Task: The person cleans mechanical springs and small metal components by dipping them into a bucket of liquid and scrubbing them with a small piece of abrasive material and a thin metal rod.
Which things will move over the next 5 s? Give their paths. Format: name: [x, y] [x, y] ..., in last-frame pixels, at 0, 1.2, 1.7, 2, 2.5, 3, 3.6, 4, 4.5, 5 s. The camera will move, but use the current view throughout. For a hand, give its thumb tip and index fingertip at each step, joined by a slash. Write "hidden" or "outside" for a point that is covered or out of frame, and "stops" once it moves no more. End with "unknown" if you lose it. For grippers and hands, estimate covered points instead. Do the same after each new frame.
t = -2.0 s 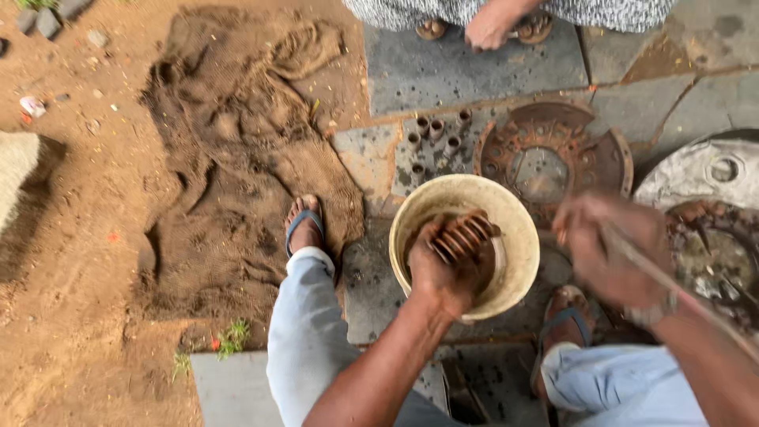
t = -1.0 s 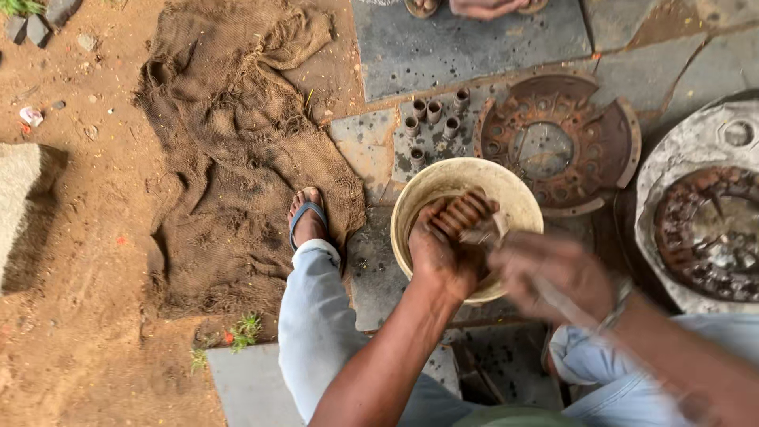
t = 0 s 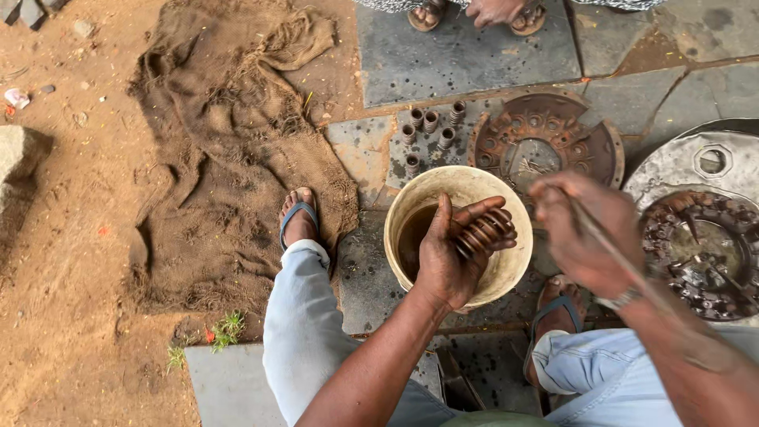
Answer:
large rusty coil spring: [482, 232] [465, 227] [479, 222] [474, 224] [471, 231] [467, 238] [470, 234] [471, 221] [462, 229] [474, 221]
thin metal rod with wire bristles: [619, 259] [603, 286] [619, 290] [627, 283] [597, 321] [636, 282] [622, 296] [550, 327] [574, 339] [663, 259]
left hand: [437, 192]/[503, 199] [415, 202]/[470, 203] [457, 200]/[482, 185] [447, 194]/[491, 189] [429, 201]/[480, 205] [426, 206]/[475, 208] [419, 196]/[476, 198] [433, 208]/[475, 201] [430, 207]/[476, 205] [436, 193]/[482, 186]
right hand: [540, 201]/[527, 204] [539, 224]/[535, 224] [536, 226]/[530, 229] [553, 219]/[545, 222] [529, 261]/[519, 260] [530, 223]/[522, 225] [545, 241]/[537, 237] [510, 271]/[509, 260] [521, 259]/[513, 259] [562, 213]/[545, 210]

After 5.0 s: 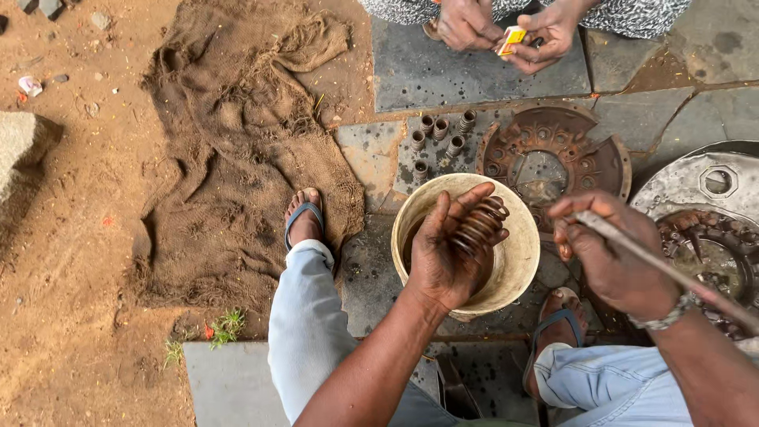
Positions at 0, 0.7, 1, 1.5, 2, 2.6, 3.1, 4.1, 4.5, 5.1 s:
thin metal rod with wire bristles: [664, 268] [617, 245] [656, 227] [653, 222] [607, 263] [608, 273] [666, 235] [661, 236] [609, 265] [611, 292]
left hand: [442, 196]/[486, 190] [436, 193]/[499, 206] [432, 198]/[491, 205] [431, 199]/[483, 204] [438, 202]/[482, 205] [433, 198]/[480, 203] [430, 200]/[484, 203] [450, 197]/[499, 198] [435, 202]/[490, 202] [432, 199]/[482, 193]
right hand: [566, 219]/[549, 216] [520, 259]/[504, 264] [556, 224]/[544, 222] [561, 205]/[549, 205] [535, 244]/[532, 252] [528, 244]/[514, 248] [545, 226]/[532, 234] [556, 198]/[538, 199] [510, 251]/[498, 247] [522, 239]/[513, 241]

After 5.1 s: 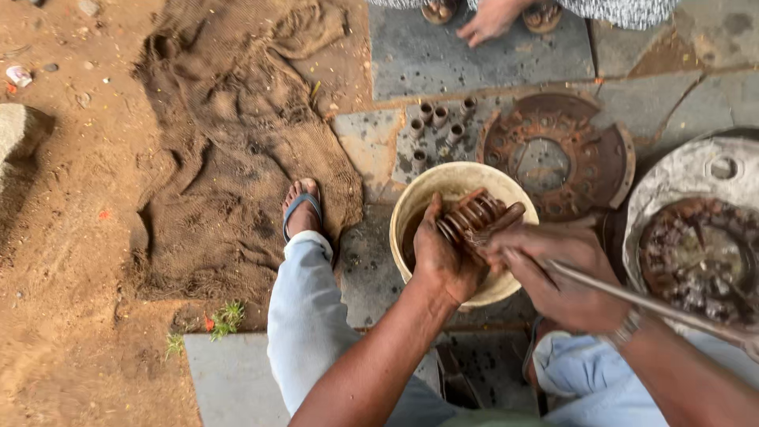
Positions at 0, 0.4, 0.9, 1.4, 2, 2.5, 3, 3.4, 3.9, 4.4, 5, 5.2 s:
large rusty coil spring: [472, 218] [477, 225] [485, 229] [466, 230] [478, 222] [474, 233] [478, 229] [469, 221] [452, 219] [477, 225] [461, 226] [465, 225]
thin metal rod with wire bristles: [617, 292] [651, 264] [621, 284] [697, 207] [665, 242] [665, 234] [621, 310] [602, 320] [553, 308] [611, 291] hidden hidden
left hand: [436, 196]/[486, 191] [427, 188]/[488, 196] [421, 192]/[483, 174] [405, 189]/[473, 183] [455, 202]/[490, 190] [412, 199]/[479, 177] [421, 193]/[489, 174] [404, 181]/[472, 164] [391, 173]/[457, 160] [417, 181]/[479, 171] [469, 199]/[472, 197] [474, 229]/[456, 212]
right hand: [526, 238]/[517, 240] [553, 226]/[542, 222] [537, 245]/[525, 248] [613, 177]/[598, 175] [563, 212]/[548, 210] [565, 208]/[548, 210] [531, 256]/[525, 255] [516, 254]/[507, 252] [502, 268]/[495, 271] [516, 253]/[506, 260] [624, 215]/[612, 215] [611, 251]/[600, 250]

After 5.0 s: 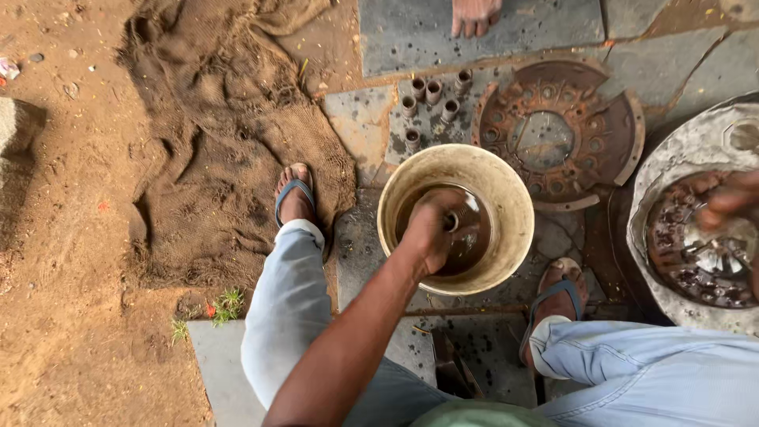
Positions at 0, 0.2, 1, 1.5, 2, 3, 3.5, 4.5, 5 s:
large rusty coil spring: [451, 222] [455, 222] [474, 222] [489, 222] [462, 234] [449, 220] [468, 225] [471, 243] [442, 210]
thin metal rod with wire bristles: hidden hidden hidden [678, 257] [602, 305] [511, 345] [531, 348] [533, 368] [557, 349]
left hand: [458, 195]/[463, 192] [469, 222]/[452, 204] [461, 216]/[463, 196] [484, 254]/[492, 190] [410, 189]/[480, 200] [380, 178]/[443, 170] [405, 183]/[461, 183] [414, 192]/[461, 193] [384, 179]/[438, 178]
right hand: [618, 212]/[606, 212] [605, 248]/[594, 247] [627, 263]/[610, 257] [607, 237]/[596, 223] [517, 249]/[514, 222] [474, 273]/[469, 269] [483, 275]/[479, 263] [491, 278]/[487, 266] [493, 275]/[489, 266]

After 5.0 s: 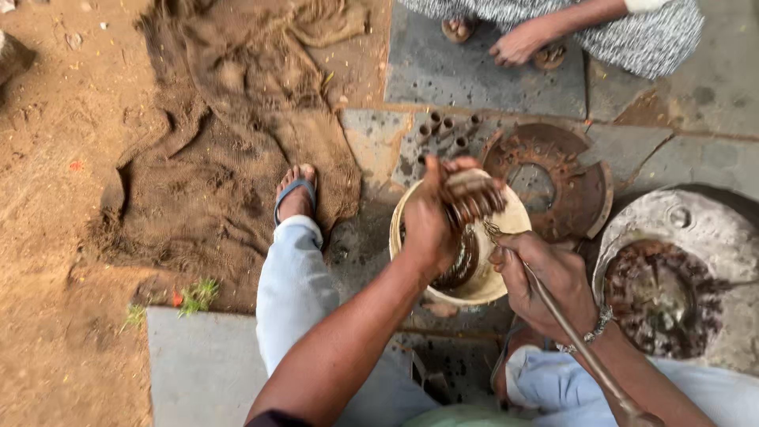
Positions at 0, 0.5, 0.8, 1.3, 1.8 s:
large rusty coil spring: [474, 200] [467, 205] [476, 215] [495, 243] [491, 223]
thin metal rod with wire bristles: [566, 326] [588, 326] [626, 318] [652, 305] [554, 347]
left hand: [428, 164]/[473, 173] [430, 156]/[470, 162] [451, 163]/[485, 176] [504, 203]/[526, 214] [460, 162]/[508, 176]
right hand: [513, 262]/[510, 254] [531, 281]/[523, 266] [566, 270]/[558, 254] [589, 254]/[576, 247] [510, 303]/[503, 300]

